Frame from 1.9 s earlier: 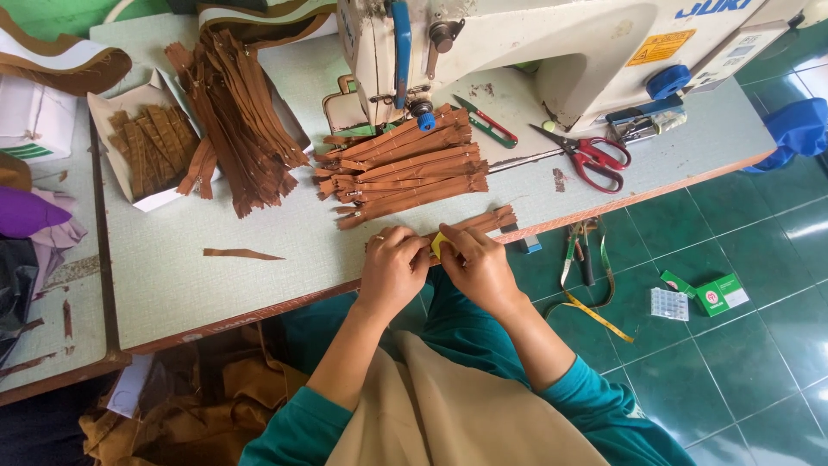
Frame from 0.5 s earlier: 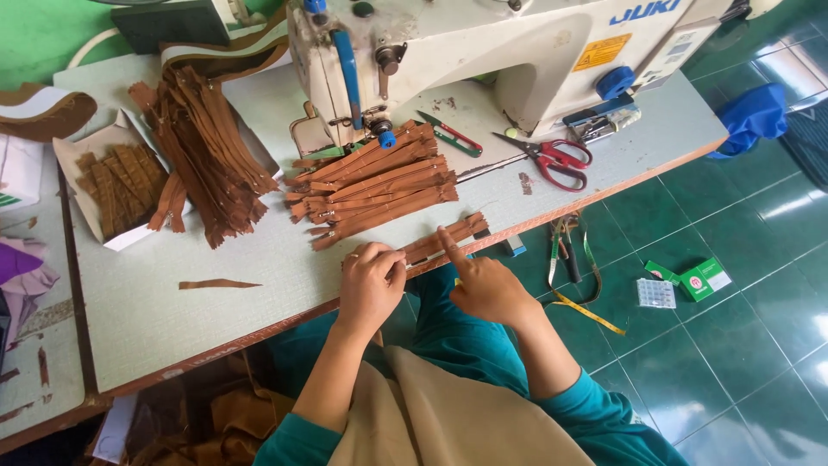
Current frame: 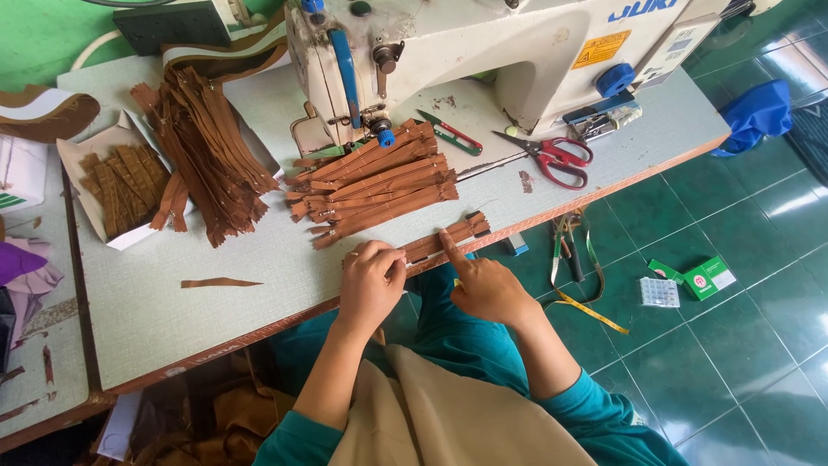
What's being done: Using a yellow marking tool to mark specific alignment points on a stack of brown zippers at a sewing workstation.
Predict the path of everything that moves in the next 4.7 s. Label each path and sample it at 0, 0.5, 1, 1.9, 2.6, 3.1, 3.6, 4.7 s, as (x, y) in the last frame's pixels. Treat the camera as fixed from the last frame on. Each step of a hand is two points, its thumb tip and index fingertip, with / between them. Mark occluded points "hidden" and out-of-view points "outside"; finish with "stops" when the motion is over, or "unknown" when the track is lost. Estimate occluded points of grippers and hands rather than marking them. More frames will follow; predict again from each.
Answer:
yellow tailor's chalk: hidden hidden hidden (388, 256) (384, 261) (394, 268) (442, 205) (434, 178)
brown zipper: (420, 249) (421, 247) (400, 256) (400, 252) (400, 253) (401, 252) (385, 218) (368, 192)
left hand: (400, 262)/(405, 258) (399, 261)/(401, 257) (359, 271)/(361, 258) (363, 269)/(363, 266) (364, 268)/(363, 268) (362, 266)/(366, 264) (347, 233)/(351, 229) (300, 218)/(295, 197)
right hand: (464, 291)/(442, 233) (441, 300)/(414, 252) (448, 294)/(416, 250) (393, 256)/(385, 237) (392, 256)/(388, 247) (400, 265)/(400, 259) (454, 200)/(443, 202) (444, 169)/(435, 167)

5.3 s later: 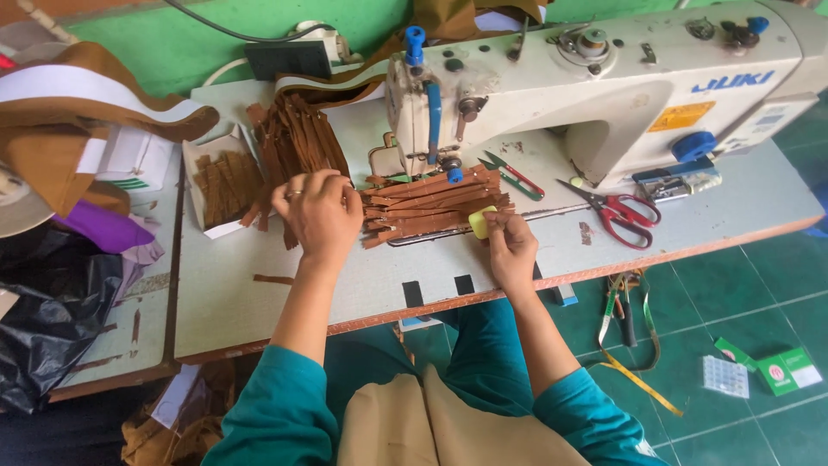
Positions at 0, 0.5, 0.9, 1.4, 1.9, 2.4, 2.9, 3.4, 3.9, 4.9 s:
yellow tailor's chalk: (483, 221) (453, 242) (501, 253) (543, 243) (532, 250) (559, 242) (557, 246) (564, 241) (580, 238) (576, 249)
brown zipper: hidden (418, 223) (451, 244) (465, 246) (457, 276) (455, 284) (453, 286) (457, 282) stops
left hand: (343, 190)/(347, 191) (453, 280)/(452, 285) (427, 259)/(437, 248) (436, 264)/(448, 239) (415, 285)/(419, 278) (418, 297)/(418, 286) (415, 303)/(416, 289) (437, 299)/(429, 274) (521, 298)/(521, 269) (518, 298)/(518, 271)
right hand: (493, 220)/(487, 216) (454, 267)/(462, 241) (511, 273)/(504, 257) (547, 264)/(544, 242) (525, 265)/(531, 250) (537, 262)/(561, 242) (530, 267)/(558, 248) (536, 261)/(567, 240) (554, 257)/(587, 238) (580, 254)/(579, 252)

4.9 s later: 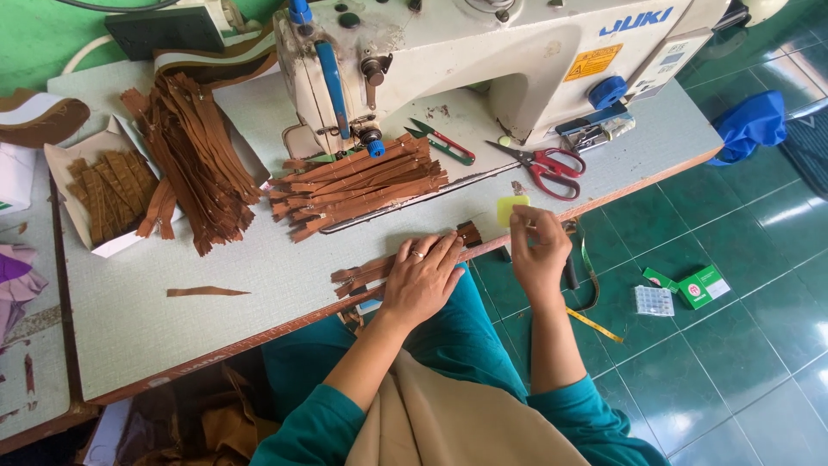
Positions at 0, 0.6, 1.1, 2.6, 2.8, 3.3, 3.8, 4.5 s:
yellow tailor's chalk: (512, 211) (462, 228) (468, 234) hidden (487, 276) (417, 244) (414, 244) (423, 259)
left hand: (463, 268)/(460, 241) (458, 265)/(464, 242) (458, 267)/(463, 244) (411, 295)/(404, 261) stops
right hand: (516, 216)/(516, 214) (469, 226)/(459, 214) (476, 232)/(467, 219) (488, 262)/(466, 245) (487, 254)/(465, 235) (425, 242)/(421, 229) (420, 243)/(417, 233) (426, 261)/(425, 250)

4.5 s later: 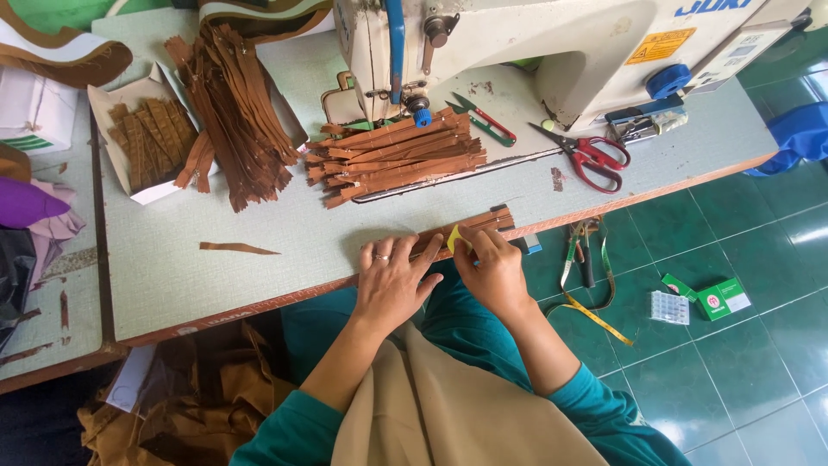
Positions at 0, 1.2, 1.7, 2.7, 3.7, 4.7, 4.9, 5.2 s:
yellow tailor's chalk: (455, 238) (429, 227) (436, 241) hidden (401, 241) (512, 217) (515, 216) (518, 192)
left hand: (438, 274)/(440, 238) (426, 274)/(425, 245) (427, 274)/(425, 244) (381, 262)/(383, 250) (384, 257)/(382, 255) (388, 274)/(383, 255) (383, 266)/(385, 261) (377, 244)/(374, 240)
right hand: (459, 241)/(459, 230) (434, 226)/(430, 210) (440, 240)/(437, 225) (460, 267)/(435, 239) (407, 237)/(403, 224) (505, 244)/(509, 209) (509, 232)/(511, 208) (510, 216)/(519, 186)

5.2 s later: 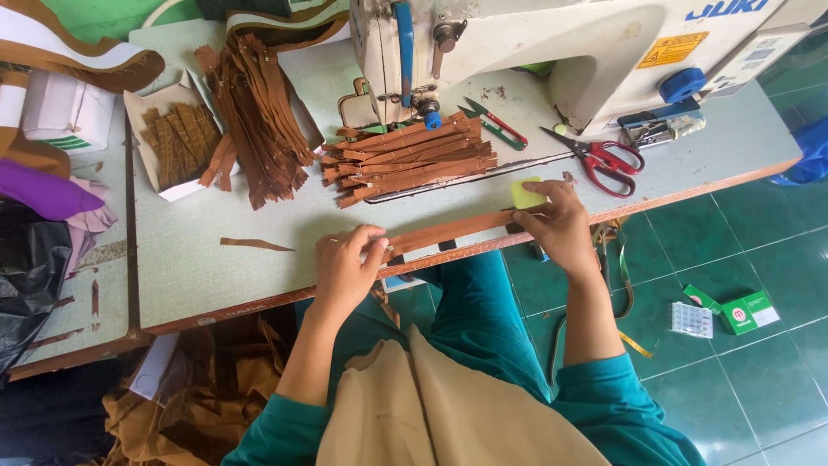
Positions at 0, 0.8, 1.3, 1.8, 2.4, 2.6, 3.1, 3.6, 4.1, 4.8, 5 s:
yellow tailor's chalk: (527, 193) (542, 190) (541, 190) (543, 190) (551, 189) (541, 202) (508, 214) (513, 221) (540, 223) (531, 236) (529, 239)
left hand: (386, 241)/(383, 237) (394, 250)/(381, 224) (396, 254)/(388, 252) (504, 245)/(507, 227) (500, 251)/(507, 227) (499, 249)/(506, 228) (499, 248)/(508, 231) (492, 248)/(507, 230) (489, 249)/(506, 231) (445, 260)/(454, 241) (443, 261)/(453, 241)
right hand: (518, 217)/(528, 187) (517, 215)/(544, 182) (514, 219)/(543, 184) (517, 213)/(546, 180) (524, 214)/(552, 182) (548, 209)/(556, 182) (514, 210)/(508, 201) (522, 217)/(514, 206) (545, 227)/(529, 206) (534, 250)/(512, 215) (535, 242)/(512, 211)

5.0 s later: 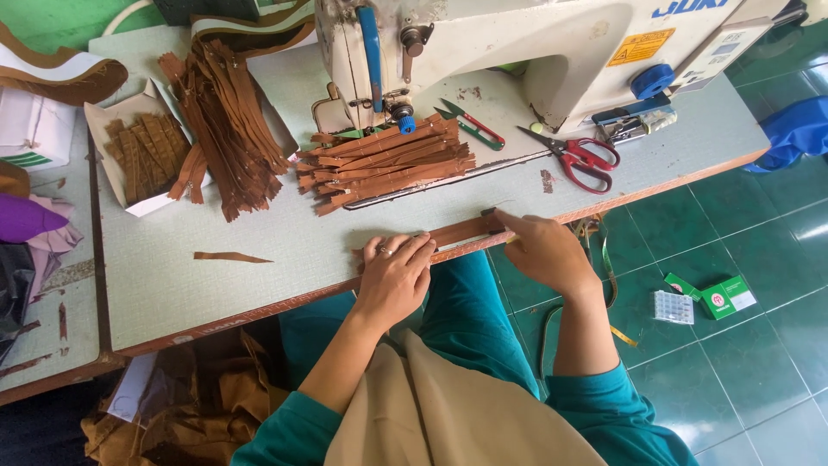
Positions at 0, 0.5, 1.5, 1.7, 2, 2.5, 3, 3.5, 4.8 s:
yellow tailor's chalk: (511, 239) (443, 228) (442, 240) (440, 240) (454, 242) (465, 264) (467, 259) (438, 229) (427, 245)
left hand: (426, 265)/(436, 245) (424, 264)/(436, 244) (425, 266)/(437, 248) (426, 265)/(438, 248) (425, 267)/(438, 249) (414, 268)/(424, 250) (409, 269)/(420, 250) stops
right hand: (517, 243)/(493, 212) (444, 221)/(441, 209) (446, 233)/(445, 222) (444, 236)/(442, 225) (450, 237)/(444, 229) (466, 267)/(440, 234) (464, 263)/(437, 232) (437, 221)/(430, 208) (426, 237)/(423, 229)

